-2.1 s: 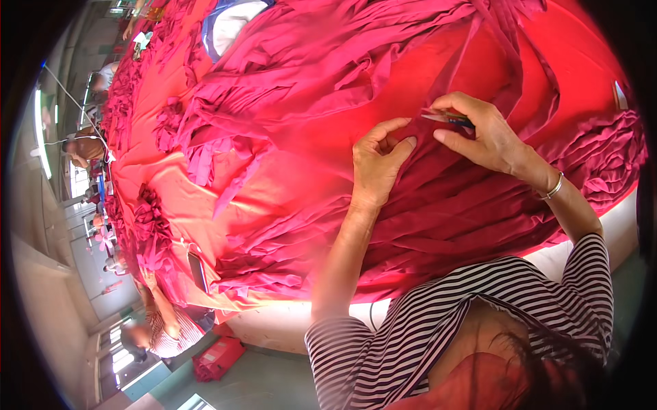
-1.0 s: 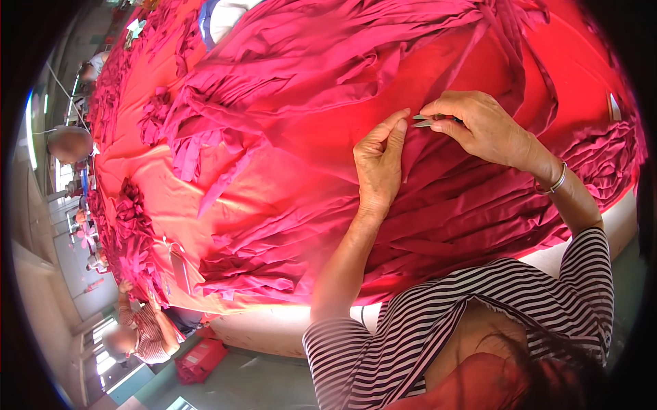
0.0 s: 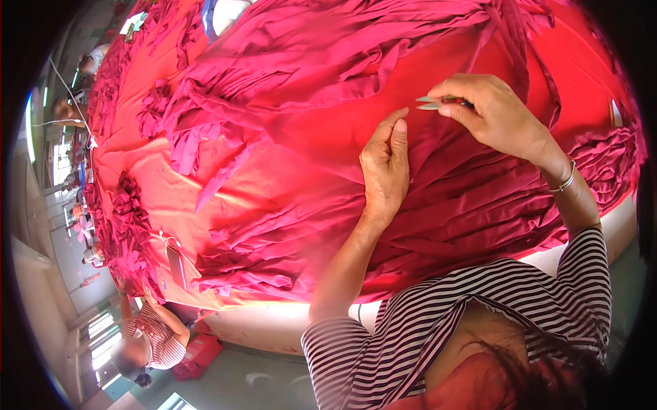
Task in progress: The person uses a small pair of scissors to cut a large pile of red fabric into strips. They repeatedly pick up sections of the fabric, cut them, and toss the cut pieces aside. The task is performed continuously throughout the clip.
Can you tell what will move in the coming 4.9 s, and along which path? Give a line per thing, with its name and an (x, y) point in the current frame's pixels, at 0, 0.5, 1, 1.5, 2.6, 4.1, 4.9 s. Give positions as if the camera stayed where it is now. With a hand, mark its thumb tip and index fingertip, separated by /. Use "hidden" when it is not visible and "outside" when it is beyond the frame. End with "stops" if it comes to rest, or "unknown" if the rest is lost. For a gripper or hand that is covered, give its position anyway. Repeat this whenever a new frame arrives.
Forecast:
small thread snips with blue handle: (439, 102) (449, 105) (448, 106) (440, 132) (441, 135) (440, 139) (441, 127)
long crimson fabric strip: (418, 128) (433, 136) (428, 132) (420, 143) stops
left hand: (406, 121)/(403, 108) (421, 143)/(410, 116) (417, 136)/(412, 128) (409, 139)/(404, 132) (412, 143)/(405, 136) (415, 143)/(412, 134) (417, 142)/(413, 137)
right hand: (445, 112)/(440, 102) (442, 117)/(441, 115) (442, 114)/(440, 102) (444, 141)/(440, 126) (446, 140)/(438, 128) (444, 146)/(437, 133) (430, 131)/(432, 122)

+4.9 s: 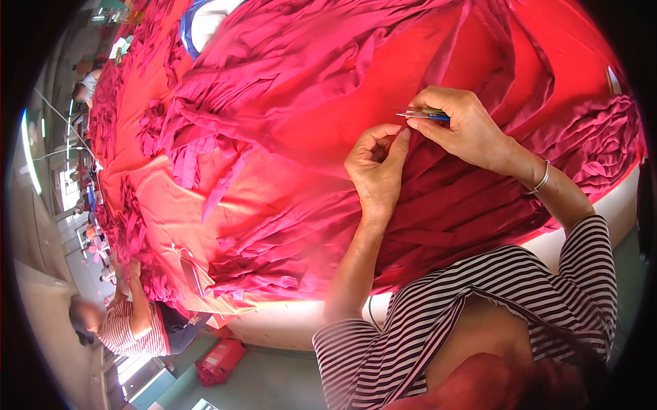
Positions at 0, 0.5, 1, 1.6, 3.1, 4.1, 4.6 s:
small thread snips with blue handle: (425, 115) (419, 119) (423, 104) (410, 125) (421, 131) (430, 123) (432, 121)
left hand: (404, 133)/(399, 128) (404, 136)/(397, 129) (405, 135)/(395, 133) (404, 139)/(392, 137) (402, 137)/(393, 134) (408, 139)/(397, 136) (390, 142)/(390, 136)
right hand: (415, 121)/(415, 110) (407, 125)/(408, 114) (411, 115)/(414, 115) (402, 132)/(406, 126) (428, 139)/(419, 126) (418, 128)/(408, 112) (420, 124)/(421, 121)

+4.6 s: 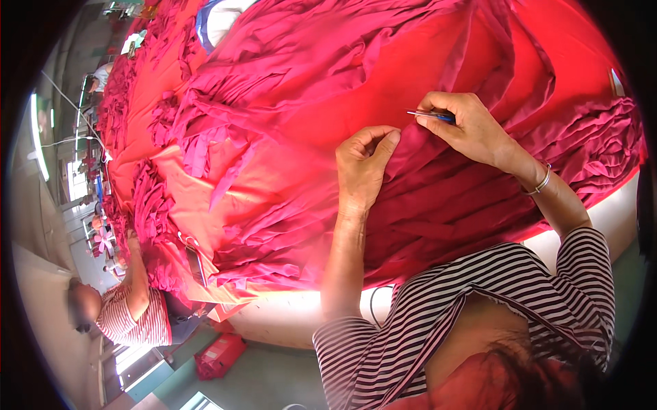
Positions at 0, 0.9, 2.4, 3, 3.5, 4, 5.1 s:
small thread snips with blue handle: (434, 115) (435, 113) (424, 101) (390, 94) (419, 112) (414, 130) (532, 78)
long crimson fabric strip: (411, 136) (413, 137) (368, 109) (374, 120) (393, 127) (395, 144) (439, 116)
left hand: (394, 135)/(394, 129) (399, 141)/(394, 128) (342, 126)/(335, 109) (371, 132)/(355, 125) (387, 136)/(375, 137) (383, 142)/(378, 141) (381, 150)/(375, 141)
right hand: (423, 117)/(423, 115) (428, 120)/(429, 113) (423, 112)/(426, 102) (379, 100)/(383, 94) (411, 116)/(408, 106) (418, 141)/(415, 123) (526, 82)/(537, 82)

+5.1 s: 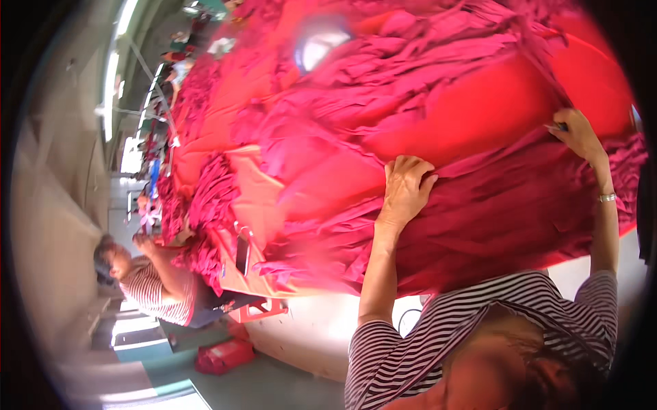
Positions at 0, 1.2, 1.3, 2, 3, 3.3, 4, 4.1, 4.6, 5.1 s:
small thread snips with blue handle: (560, 126) (538, 93) (520, 95) (471, 107) (441, 124) (438, 126) (466, 116) (464, 117) (442, 129) (438, 129)
long crimson fabric strip: (483, 157) (464, 152) (464, 152) hidden hidden hidden hidden hidden hidden hidden
long crimson fabric strip: hidden hidden hidden (444, 123) (426, 133) stops
left hand: (434, 179)/(430, 170) (382, 167)/(374, 153) (390, 157)/(384, 145) (429, 138)/(425, 126) (419, 127)/(419, 127) (420, 125)/(420, 124) (367, 143)/(368, 140) (354, 146)/(349, 132) (426, 134)/(425, 131) (427, 135)/(426, 132)
right hand: (556, 131)/(565, 130) (531, 95)/(530, 90) (512, 98)/(510, 91) (466, 111)/(468, 106) (445, 129)/(439, 118) (442, 130)/(437, 120) (467, 118)/(466, 114) (464, 121)/(462, 116) (445, 135)/(441, 125) (441, 131)/(437, 125)

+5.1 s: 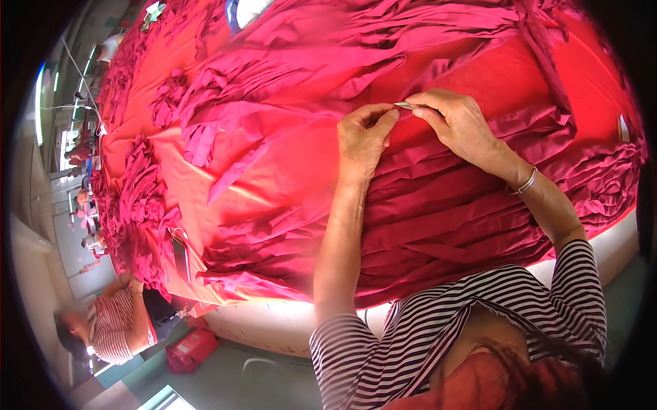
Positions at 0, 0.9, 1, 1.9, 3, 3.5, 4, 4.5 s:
small thread snips with blue handle: (414, 107) (458, 90) (457, 92) (453, 103) (455, 105) (447, 108) (458, 102) (465, 100)
long crimson fabric strip: (398, 115) (432, 106) (436, 108) (435, 120) (437, 120) stops
left hand: (397, 111)/(394, 107) (421, 107)/(415, 109) (428, 107)/(423, 104) (433, 116)/(428, 91) (430, 122)/(419, 83) (430, 121)/(419, 84) (434, 129)/(417, 79) (431, 135)/(423, 110)
right hand: (417, 109)/(413, 101) (456, 100)/(453, 83) (456, 102)/(453, 87) (455, 109)/(451, 100) (458, 109)/(454, 102) (449, 111)/(443, 102) (450, 112)/(444, 95) (454, 116)/(451, 114)

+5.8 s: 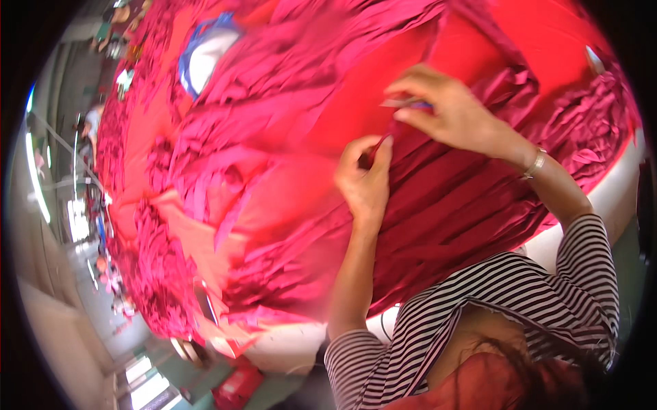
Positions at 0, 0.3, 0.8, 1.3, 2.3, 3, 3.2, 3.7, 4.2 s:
small thread snips with blue handle: (409, 104) (434, 63) (499, 65) (353, 50) (364, 101) (363, 88) (411, 67) (372, 64) (381, 84)
long crimson fabric strip: (391, 130) (411, 123) (400, 151) hidden hidden hidden hidden hidden hidden
long crimson fabric strip: hidden hidden hidden (332, 66) (349, 122) (348, 124) (349, 124) (359, 85) (370, 102)
left hand: (386, 141)/(377, 140) (389, 146)/(384, 142) (282, 228)/(271, 240) (336, 84)/(327, 69) (332, 110)/(337, 114) (319, 114)/(325, 118) (249, 163)/(246, 159) (355, 83)/(345, 78) (369, 98)/(354, 82)
right hand: (404, 112)/(397, 95) (426, 70)/(434, 62) (500, 64)/(500, 54) (354, 47)/(348, 39) (375, 104)/(366, 96) (381, 90)/(368, 83) (417, 68)/(410, 59) (380, 68)/(371, 59) (391, 88)/(383, 76)

